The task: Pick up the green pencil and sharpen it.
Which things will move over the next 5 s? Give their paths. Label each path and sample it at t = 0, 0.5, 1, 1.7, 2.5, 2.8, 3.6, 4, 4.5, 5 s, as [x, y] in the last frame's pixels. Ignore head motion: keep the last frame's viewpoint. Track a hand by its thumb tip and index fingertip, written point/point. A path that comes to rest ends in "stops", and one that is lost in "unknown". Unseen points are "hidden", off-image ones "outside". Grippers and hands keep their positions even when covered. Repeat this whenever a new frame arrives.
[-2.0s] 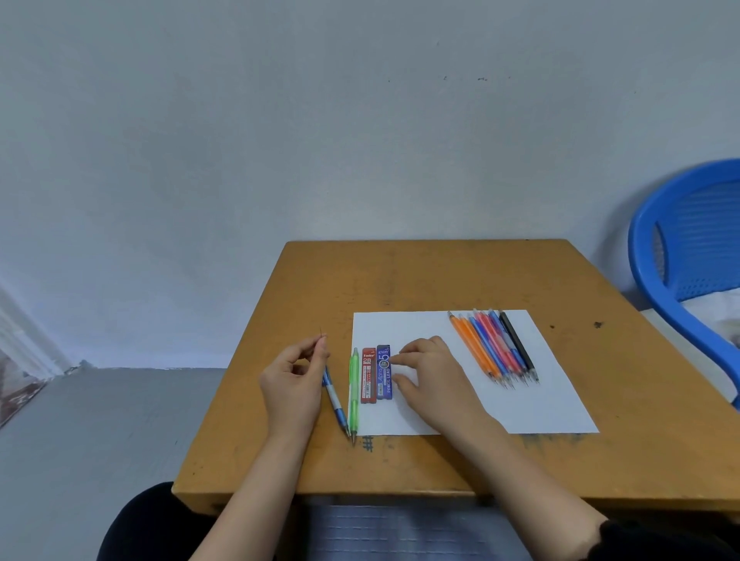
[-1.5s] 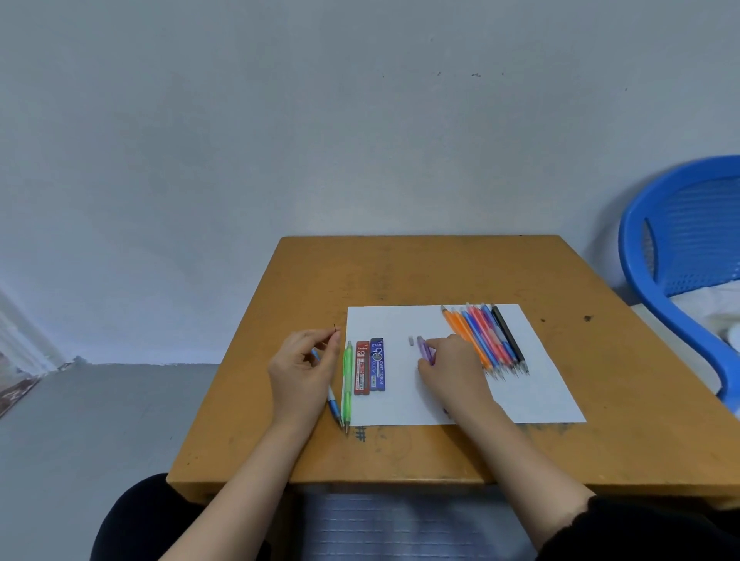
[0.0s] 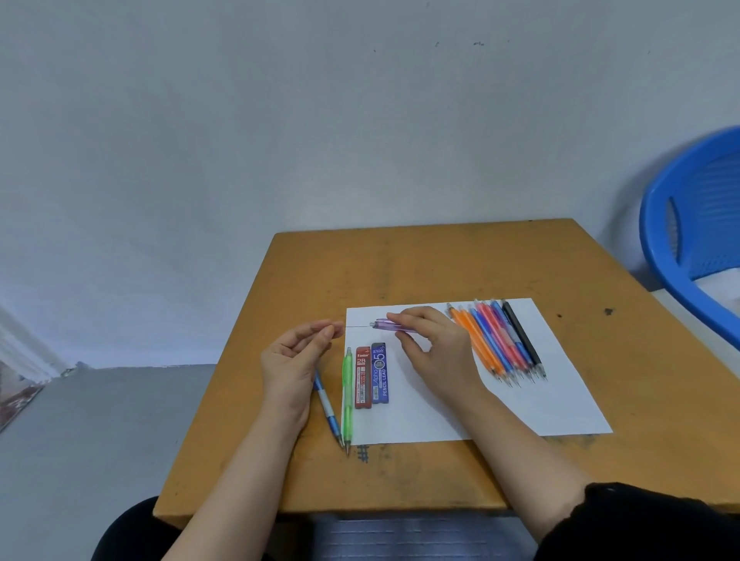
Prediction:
purple mechanical pencil: [407, 329] [407, 330] [404, 333] [405, 334] [405, 334] [404, 335] [401, 338] [393, 346] [394, 344] [387, 350]
left hand: [331, 332]/[331, 323] [329, 332]/[330, 322] [335, 333]/[335, 324] [334, 334]/[334, 324] [334, 335]/[336, 326] [333, 334]/[335, 325] [335, 335]/[339, 327] [343, 337]/[338, 323] [348, 342]/[345, 322] [357, 349]/[359, 331]
right hand: [402, 330]/[396, 309] [400, 332]/[394, 311] [395, 335]/[390, 313] [396, 334]/[389, 312] [396, 335]/[389, 314] [395, 335]/[388, 314] [393, 339]/[384, 317] [384, 344]/[378, 320] [384, 344]/[376, 319] [378, 352]/[370, 328]

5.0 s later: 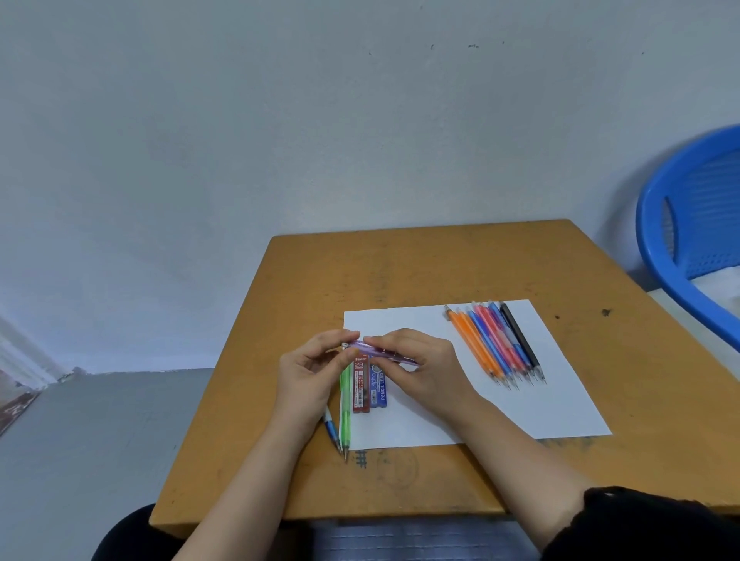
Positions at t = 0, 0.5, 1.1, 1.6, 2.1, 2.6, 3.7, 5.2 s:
purple mechanical pencil: [385, 354] [365, 342] [320, 335] [318, 362] [312, 363] [312, 363] [313, 365] [344, 366]
small pencil end cap: hidden hidden hidden hidden hidden hidden [441, 320] [383, 354]
left hand: [354, 353]/[357, 335] [331, 335]/[339, 323] [301, 306]/[308, 289] [353, 342]/[358, 316] [345, 343]/[349, 313] [349, 345]/[354, 321] [348, 344]/[352, 325] [368, 361]/[365, 353]
right hand: [375, 356]/[368, 331] [381, 352]/[378, 329] [411, 333]/[402, 319] [413, 347]/[402, 330] [447, 312]/[430, 302] [450, 310]/[440, 298] [462, 320]/[451, 320] [384, 350]/[381, 336]

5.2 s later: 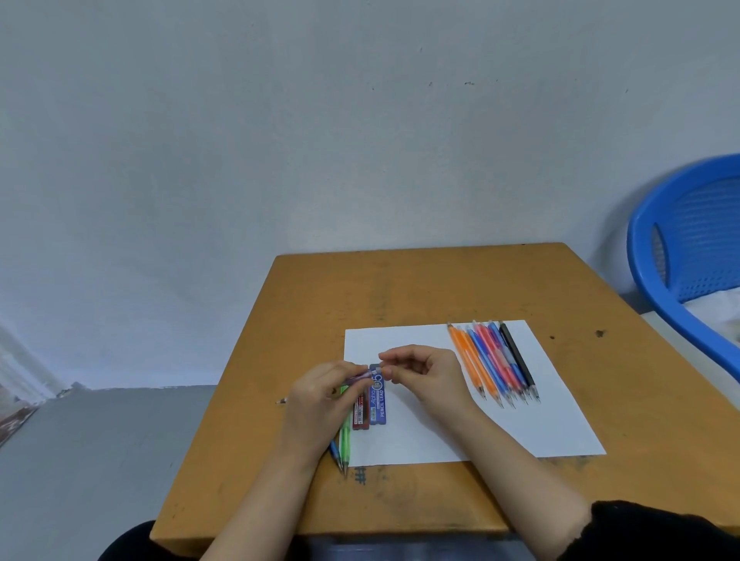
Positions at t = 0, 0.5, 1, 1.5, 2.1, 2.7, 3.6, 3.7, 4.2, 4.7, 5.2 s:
purple mechanical pencil: [345, 383] [344, 384] [344, 380] [371, 358] [433, 356] [435, 359] [434, 359] [433, 359] [434, 343] [427, 360] [430, 367]
left hand: [368, 378]/[365, 370] [367, 377]/[365, 370] [363, 379]/[371, 362] [363, 369]/[364, 350] [359, 353]/[399, 376] [354, 355]/[410, 391] [349, 356]/[410, 389] [348, 355]/[411, 390] [346, 355]/[400, 373] [317, 368]/[330, 364] [311, 387]/[297, 362]
right hand: [384, 368]/[381, 353] [385, 368]/[379, 358] [379, 369]/[375, 359] [405, 337]/[394, 332] [453, 314]/[444, 327] [470, 320]/[461, 348] [472, 319]/[462, 346] [473, 315]/[460, 344] [442, 325]/[434, 304] [411, 338]/[424, 310] [424, 345]/[414, 328]

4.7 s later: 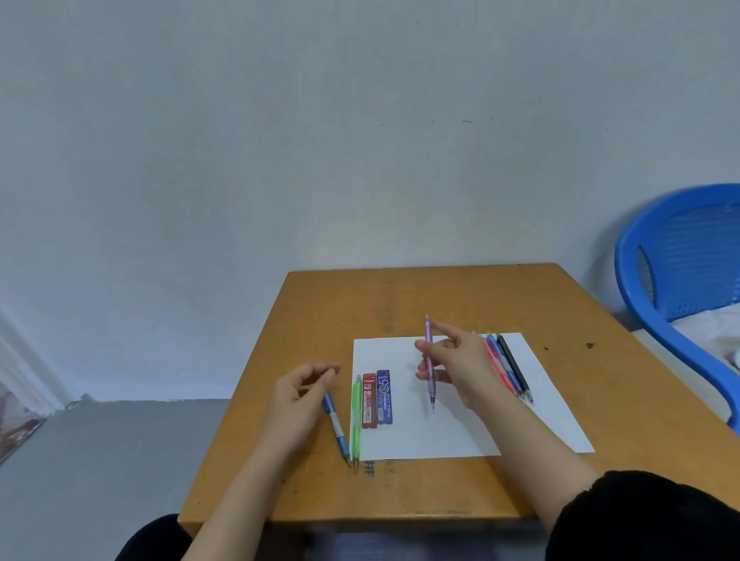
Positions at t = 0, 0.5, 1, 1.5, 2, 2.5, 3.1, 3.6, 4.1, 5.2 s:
purple mechanical pencil: [430, 363] [433, 372] [448, 370] [459, 370] [464, 365] [461, 365] stops
green mechanical pencil: [356, 422] [356, 422] [356, 422] [356, 422] [356, 422] [356, 422] [356, 422] [356, 423] [368, 406] [394, 375]
left hand: [331, 369]/[343, 365] [324, 390]/[310, 367] [323, 392]/[313, 370] [324, 393]/[314, 372] [323, 393]/[317, 377] [315, 391]/[315, 380] [309, 391]/[307, 379] [311, 390]/[308, 378] [312, 390]/[316, 383] [378, 392]/[374, 384]
right hand: [416, 345]/[428, 321] [427, 353]/[418, 337] [441, 354]/[434, 338] [448, 363]/[445, 342] [456, 359]/[453, 344] [408, 359]/[403, 347] [344, 419]/[358, 362] [339, 404]/[351, 365] [365, 359]/[370, 350] [429, 349]/[430, 343]

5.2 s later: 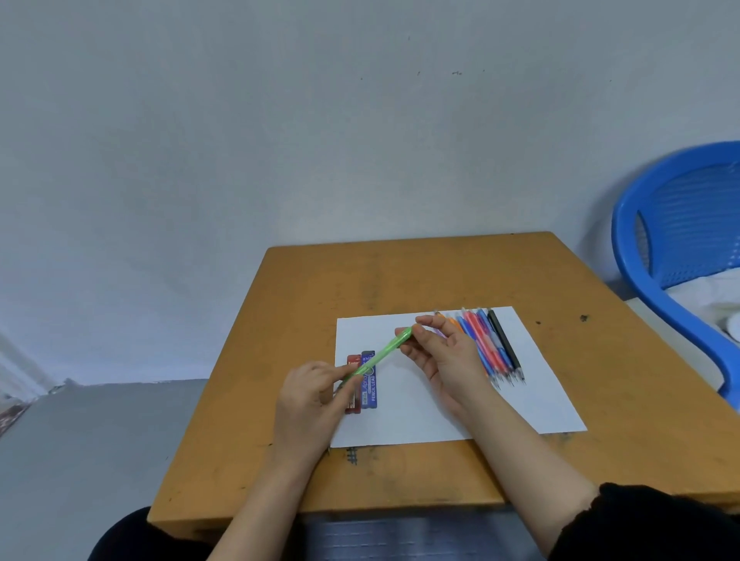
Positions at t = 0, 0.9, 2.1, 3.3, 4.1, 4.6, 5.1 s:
green mechanical pencil: [377, 357] [353, 342] [361, 352] [341, 346] stops
small pencil end cap: [416, 329] [432, 319] [410, 359] stops
tiny pencil eraser: hidden [390, 312] [408, 329] [413, 363] [414, 368] hidden hidden
left hand: [359, 376]/[356, 367] [327, 367]/[331, 354] [335, 370]/[338, 358] [313, 361]/[317, 351] [318, 361]/[322, 353] [315, 361]/[318, 354] [330, 369]/[330, 352]
right hand: [414, 328]/[415, 322] [433, 327]/[434, 321] [417, 330]/[411, 323] [419, 351]/[416, 355] [420, 354]/[415, 360] [387, 335]/[386, 312] [360, 320]/[373, 288]

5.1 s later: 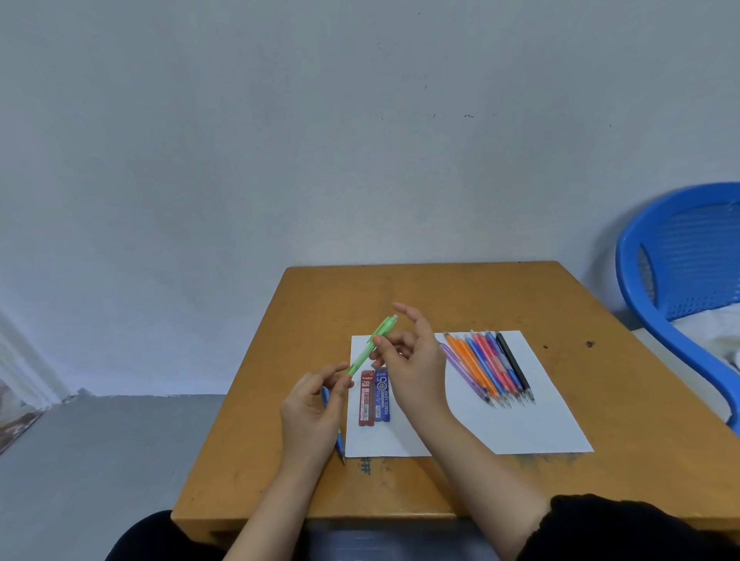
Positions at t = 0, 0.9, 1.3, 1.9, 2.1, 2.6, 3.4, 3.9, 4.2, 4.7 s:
green mechanical pencil: [368, 350] [434, 377] [440, 401] [438, 407] [438, 406] [440, 425] stops
red lead refill case: [367, 398] [367, 398] [367, 398] [367, 398] [367, 398] [367, 398] [366, 398] [369, 397] [370, 391] [373, 373]
blue and white mechanical pencil: [336, 433] [336, 433] [336, 433] [336, 433] [336, 433] [335, 415] [346, 412] [348, 426] stops
left hand: [347, 380]/[348, 365] [335, 380]/[329, 364] [340, 381]/[332, 367] [340, 380]/[334, 368] [339, 380]/[334, 368] [339, 380]/[333, 365] [339, 371]/[363, 381] [332, 368]/[349, 376] [323, 367]/[349, 378] [325, 367]/[351, 378]
right hand: [377, 335]/[390, 306] [433, 357]/[433, 333] [439, 373]/[431, 349] [433, 379]/[428, 356] [431, 378]/[428, 354] [422, 366]/[423, 344] [355, 409]/[369, 362] [357, 410]/[365, 367] [359, 406]/[368, 357] [373, 356]/[376, 340]

